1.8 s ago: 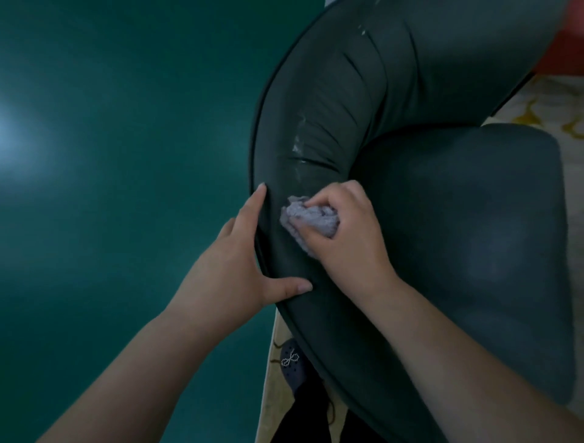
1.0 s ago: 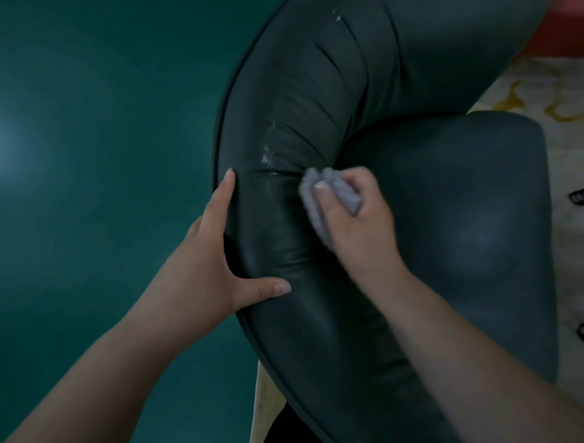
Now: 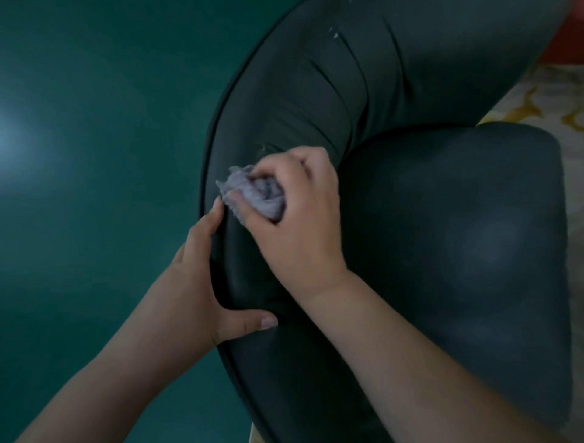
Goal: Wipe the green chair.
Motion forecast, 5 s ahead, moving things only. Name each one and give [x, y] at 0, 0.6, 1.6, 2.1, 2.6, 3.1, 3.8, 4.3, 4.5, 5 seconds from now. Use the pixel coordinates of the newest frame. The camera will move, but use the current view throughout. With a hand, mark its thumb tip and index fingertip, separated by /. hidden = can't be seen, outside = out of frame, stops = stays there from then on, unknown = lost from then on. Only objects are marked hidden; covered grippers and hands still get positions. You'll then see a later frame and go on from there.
small gray-blue cleaning cloth: [254, 194] [328, 194] [276, 204] [281, 203] [294, 146] [328, 154] [326, 147] [339, 188] [292, 129] [342, 196]
left hand: [285, 342]/[224, 195] [279, 333]/[215, 191] [283, 301]/[211, 184] [284, 300]/[211, 183] [252, 183]/[200, 126] [225, 137]/[206, 119] [225, 139]/[209, 126] [222, 141]/[210, 135] stops
right hand: [230, 193]/[252, 175] [315, 185]/[319, 190] [255, 206]/[254, 196] [257, 205]/[257, 195] [299, 106]/[292, 122] [315, 147]/[321, 134] [306, 125]/[317, 141] [315, 171]/[327, 189] [274, 114]/[287, 118] [325, 177]/[332, 196]

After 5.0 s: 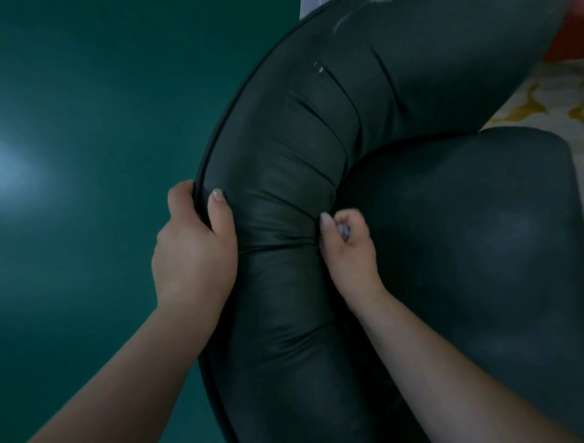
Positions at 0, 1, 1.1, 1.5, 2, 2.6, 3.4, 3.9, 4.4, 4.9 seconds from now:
small gray-blue cleaning cloth: [342, 231] [264, 116] [296, 123] [278, 81] [306, 39] [353, 72] [371, 9] outside outside outside
left hand: [211, 191]/[198, 185] [230, 109]/[228, 97] [243, 104]/[244, 99] [249, 77]/[261, 92] [276, 40]/[274, 69] [287, 38]/[277, 65] [309, 16]/[297, 44] [321, 1]/[311, 28] [316, 8]/[311, 29] [316, 4]/[312, 28]
right hand: [322, 212]/[331, 231] [235, 105]/[260, 107] [273, 112]/[291, 116] [252, 71]/[275, 74] [282, 25]/[305, 31] [334, 57]/[349, 68] outside/[367, 0] outside outside outside

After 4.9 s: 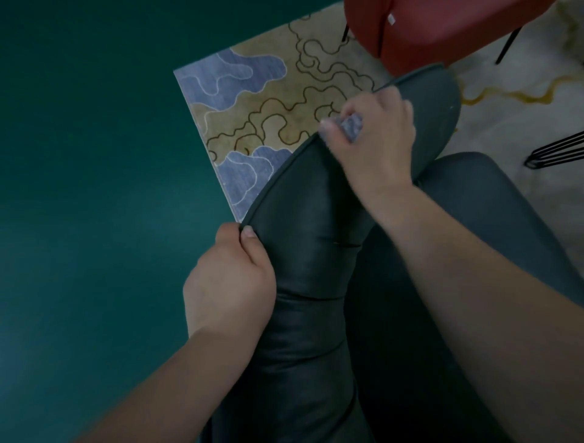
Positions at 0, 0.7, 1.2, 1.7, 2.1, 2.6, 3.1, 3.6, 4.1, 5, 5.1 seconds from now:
small gray-blue cleaning cloth: [347, 126] [360, 123] [362, 134] [359, 158] [372, 249] [366, 291] [370, 284] [332, 250] [370, 257] [338, 310] [348, 314]
left hand: [241, 226]/[247, 243] [244, 227]/[244, 243] [245, 226]/[247, 241] [243, 225]/[244, 242] [283, 230]/[255, 188] [315, 325]/[299, 252] [307, 316]/[298, 250] [303, 316]/[296, 252] [305, 311]/[297, 250] stops
right hand: [325, 120]/[342, 120] [346, 112]/[361, 116] [344, 125]/[359, 130] [344, 148]/[358, 153] [354, 227]/[364, 247] [351, 266]/[358, 288] [356, 262]/[360, 279] [317, 241]/[318, 235] [359, 248]/[356, 251] [318, 303]/[322, 299] [329, 306]/[334, 306]

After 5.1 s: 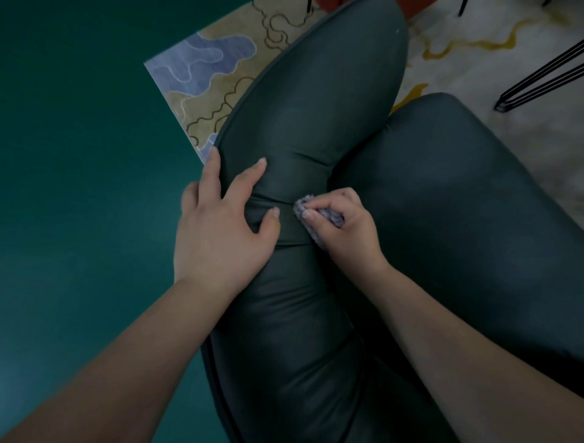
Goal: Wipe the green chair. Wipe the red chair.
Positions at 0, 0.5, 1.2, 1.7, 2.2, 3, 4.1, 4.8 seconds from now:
small gray-blue cleaning cloth: [319, 216] [316, 222] [361, 251] [266, 198] [164, 134] outside outside outside
left hand: [275, 209]/[263, 156] [273, 210]/[262, 157] [276, 210]/[262, 159] [159, 242]/[162, 186] [45, 193]/[64, 143] outside outside outside
right hand: [303, 214]/[305, 208] [297, 220]/[300, 213] [345, 235]/[348, 242] [230, 201]/[271, 196] [136, 134]/[168, 131] outside outside outside

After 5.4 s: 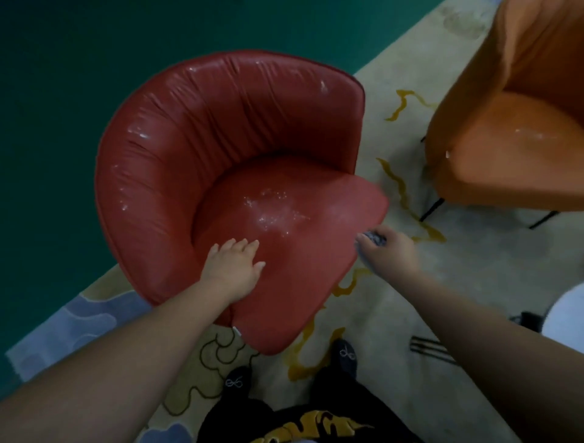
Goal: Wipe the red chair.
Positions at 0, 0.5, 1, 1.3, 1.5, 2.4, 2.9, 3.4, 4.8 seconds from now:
small gray-blue cleaning cloth: [372, 241] [343, 189] [313, 167] [288, 177] [273, 189] [247, 208] [242, 199] [235, 223] [266, 203]
left hand: [263, 258]/[256, 235] [262, 242]/[248, 225] [252, 217]/[237, 207] [249, 220]/[234, 215] [251, 224]/[237, 219] [244, 231]/[229, 222] [245, 232]/[230, 222] [246, 234]/[223, 230] [255, 236]/[236, 223]
right hand: [359, 235]/[366, 243] [330, 188]/[337, 195] [302, 167]/[306, 170] [279, 182]/[283, 178] [270, 194]/[268, 181] [251, 210]/[241, 205] [248, 201]/[237, 195] [237, 221]/[228, 222] [275, 204]/[262, 200]

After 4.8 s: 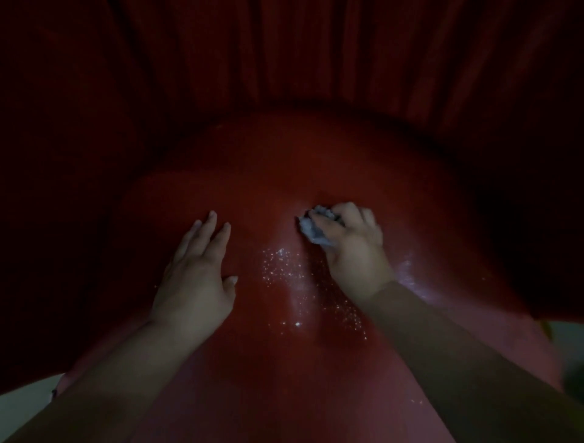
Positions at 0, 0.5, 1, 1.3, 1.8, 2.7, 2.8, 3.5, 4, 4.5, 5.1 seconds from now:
small gray-blue cleaning cloth: [318, 226] [325, 242] [276, 249] [273, 281] [295, 275] [316, 308] [346, 298] [387, 272] [396, 254] [431, 243] [487, 269]
left hand: [237, 273]/[225, 216] [239, 287]/[230, 232] [233, 296]/[224, 240] [232, 299]/[223, 246] [229, 309]/[222, 259] [252, 324]/[227, 270] [258, 326]/[233, 272] [298, 318]/[275, 261] [318, 298]/[288, 226] [320, 283]/[293, 212] [333, 289]/[310, 220]
right hand: [332, 241]/[316, 213] [337, 257]/[326, 226] [274, 260]/[275, 228] [281, 287]/[267, 268] [290, 287]/[292, 257] [314, 320]/[305, 299] [344, 310]/[333, 287] [374, 285]/[376, 258] [379, 267]/[382, 239] [418, 251]/[421, 229] [480, 278]/[485, 259]

